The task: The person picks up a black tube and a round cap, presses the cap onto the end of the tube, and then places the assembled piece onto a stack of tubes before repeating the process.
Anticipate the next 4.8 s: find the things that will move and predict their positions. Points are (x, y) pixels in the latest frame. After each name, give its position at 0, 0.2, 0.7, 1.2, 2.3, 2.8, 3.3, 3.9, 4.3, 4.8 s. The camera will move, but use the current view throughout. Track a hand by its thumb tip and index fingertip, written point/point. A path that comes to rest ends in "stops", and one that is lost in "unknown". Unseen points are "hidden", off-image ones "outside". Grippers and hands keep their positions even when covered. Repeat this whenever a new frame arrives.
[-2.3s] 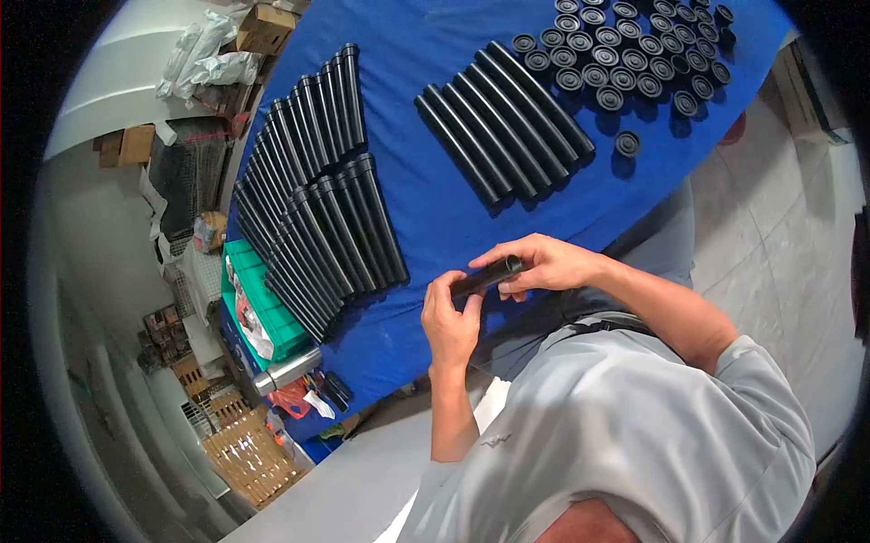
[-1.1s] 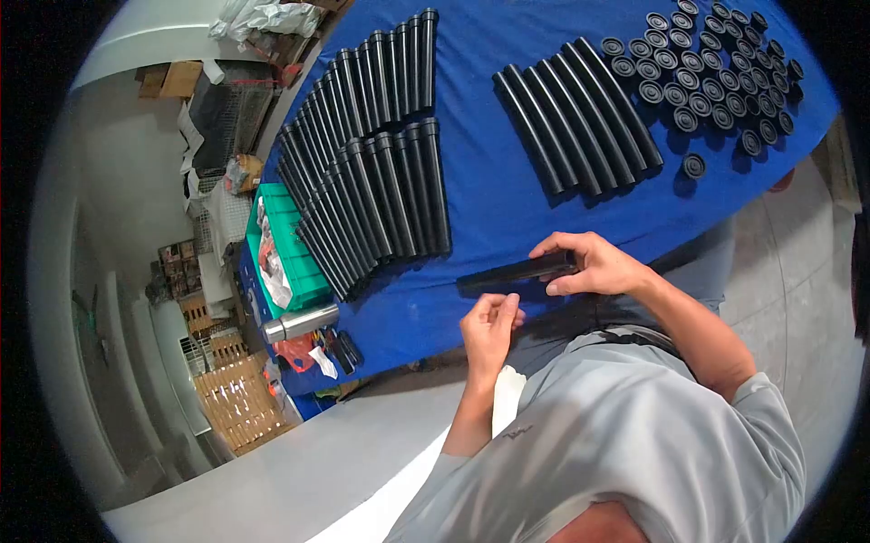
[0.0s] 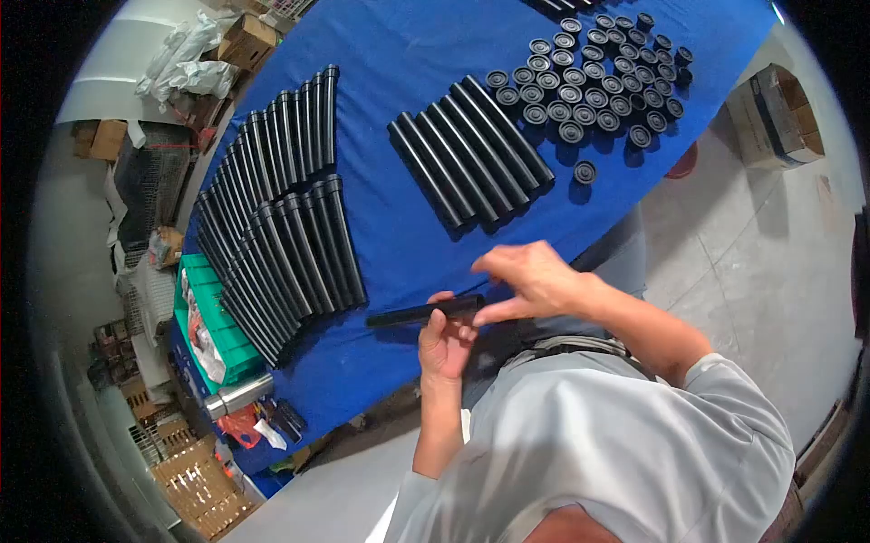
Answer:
black plastic tube: (426, 312) (407, 313) (394, 317) (388, 319) (387, 320) (398, 314) (401, 311) stops
round black cap: (585, 172) (585, 172) (485, 265) (451, 280) (450, 284) (464, 280) (453, 285) (465, 281) (468, 291) (468, 291)
left hand: (431, 317)/(444, 295) (438, 311)/(431, 285) (421, 309)/(418, 286) (415, 304)/(408, 289) (418, 302)/(414, 289) (399, 316)/(392, 297) (400, 316)/(397, 300) stops
right hand: (481, 312)/(481, 271) (567, 198)/(560, 164) (489, 284)/(486, 251) (451, 295)/(440, 272) (453, 298)/(441, 275) (456, 297)/(448, 276) (448, 301)/(438, 274) (457, 303)/(448, 281) stops

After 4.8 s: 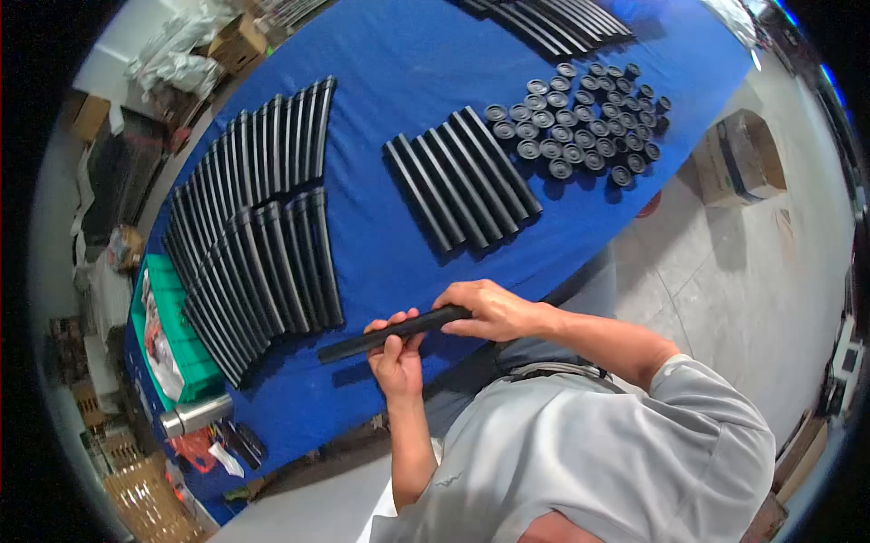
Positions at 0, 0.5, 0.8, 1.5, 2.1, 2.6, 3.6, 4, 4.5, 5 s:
black plastic tube: (391, 334) (390, 335) (391, 332) (387, 335) (389, 335) (396, 333) (387, 347) (348, 347) (176, 227) (187, 209)
round black cap: (458, 314) (459, 318) (459, 316) (455, 317) (459, 319) (467, 314) (452, 295) (356, 287) (167, 192) (179, 180)
left hand: (393, 339)/(382, 322) (391, 342)/(381, 321) (393, 339)/(382, 321) (390, 339)/(383, 319) (389, 341)/(382, 322) (387, 343)/(380, 322) (333, 392)/(332, 372) (361, 382)/(336, 374) (185, 251)/(177, 255) (192, 217)/(184, 225)
right hand: (448, 331)/(439, 308) (445, 334)/(439, 314) (448, 335)/(439, 313) (446, 333)/(433, 303) (449, 335)/(439, 310) (455, 337)/(445, 314) (432, 319)/(428, 306) (339, 309)/(347, 305) (338, 297)/(345, 281) (338, 293)/(346, 278)

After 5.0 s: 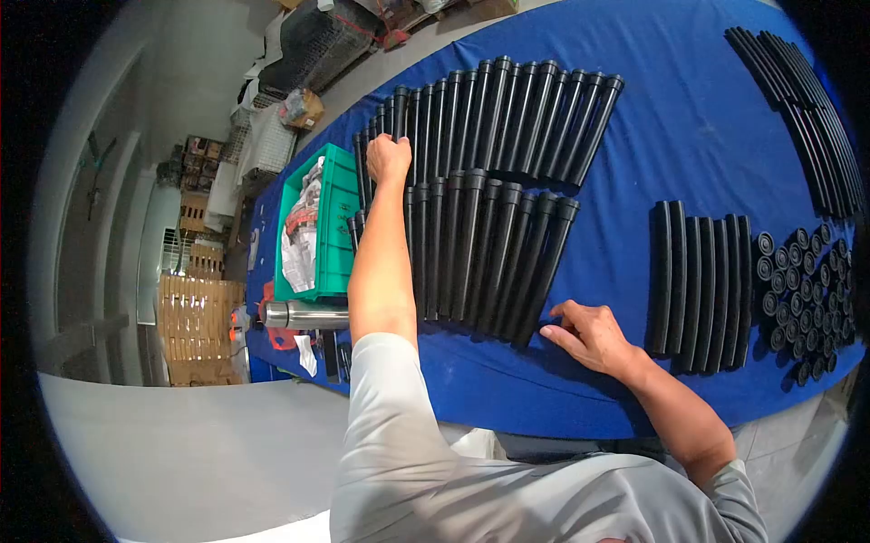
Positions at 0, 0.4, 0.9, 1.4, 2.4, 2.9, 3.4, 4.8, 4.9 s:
black plastic tube: (661, 277) (661, 277) (661, 277) (661, 277) (630, 278) (599, 381) (578, 407) (568, 411) (572, 413)
round black cap: (802, 372) (802, 372) (802, 372) (802, 372) (802, 377) (743, 392) stops
left hand: (403, 138)/(389, 140) (402, 145)/(391, 143) (406, 148)/(395, 146) (588, 374)/(585, 362) (642, 307)/(637, 278) (625, 397)/(619, 377) (588, 428)/(608, 417) (531, 400)/(542, 392) (541, 405)/(553, 402)
right hand: (546, 333)/(559, 317) (547, 331)/(559, 317) (550, 324)/(558, 319) (564, 401)/(567, 386) (792, 390)/(812, 380) (732, 411)/(767, 384) (652, 421)/(654, 404) (600, 441)/(599, 407) (605, 437)/(599, 411)

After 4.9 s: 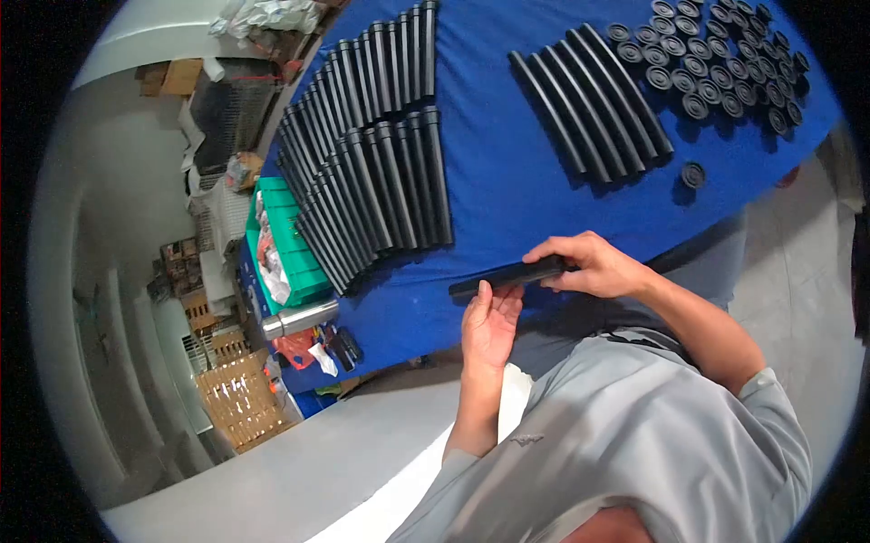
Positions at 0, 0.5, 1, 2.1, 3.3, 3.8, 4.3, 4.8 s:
black plastic tube: (510, 277) (537, 262) (514, 271) (463, 266) (468, 263) (492, 267) stops
round black cap: (693, 174) (693, 174) (693, 174) (536, 236) (549, 238) (569, 247) stops
left hand: (482, 285)/(496, 278) (517, 276)/(508, 256) (522, 294)/(540, 300) (499, 257)/(490, 238) (498, 257)/(493, 235) (493, 272)/(486, 254) stops
right hand: (550, 285)/(526, 260) (548, 281)/(532, 251) (541, 282)/(542, 257) (533, 254)/(523, 224) (545, 258)/(540, 231) (551, 264)/(549, 237) stops

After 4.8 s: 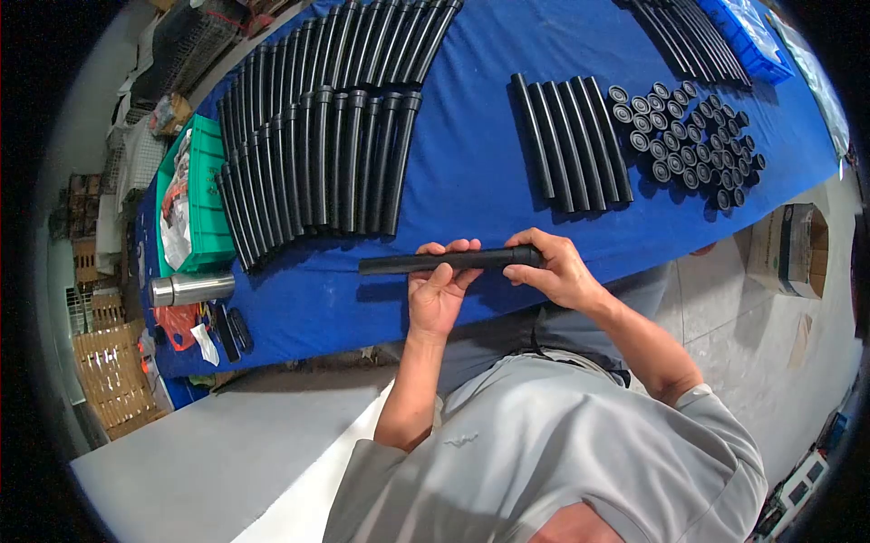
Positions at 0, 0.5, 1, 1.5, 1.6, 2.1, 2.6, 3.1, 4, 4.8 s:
round black cap: (527, 257) (520, 249) (517, 257) (518, 254) (520, 259) (522, 260) (526, 265) (522, 267) (525, 272) (518, 276)
right hand: (507, 271)/(508, 249) (500, 264)/(497, 244) (498, 272)/(499, 243) (497, 266)/(498, 246) (500, 269)/(500, 245) (502, 268)/(499, 257) (502, 276)/(498, 257) (499, 279)/(496, 252) (507, 286)/(504, 255) (501, 293)/(499, 259)

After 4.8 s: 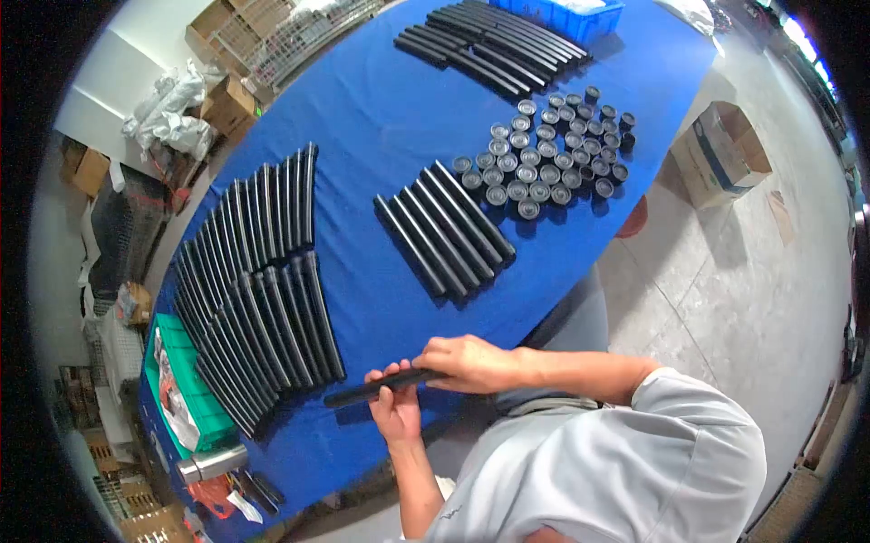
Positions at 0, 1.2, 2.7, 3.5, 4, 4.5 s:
black plastic tube: (382, 387) (400, 401) (198, 265) hidden hidden hidden
round black cap: (436, 372) (441, 351) (189, 238) hidden hidden hidden
left hand: (385, 392)/(377, 372) (355, 440)/(354, 425) (206, 279)/(195, 284) (213, 274)/(204, 269) (549, 483)/(609, 518) (537, 417)/(532, 416)
right hand: (432, 390)/(417, 366) (432, 370)/(425, 360) (356, 351)/(362, 344) (356, 351)/(367, 341) (388, 404)/(395, 392) (474, 380)/(465, 372)

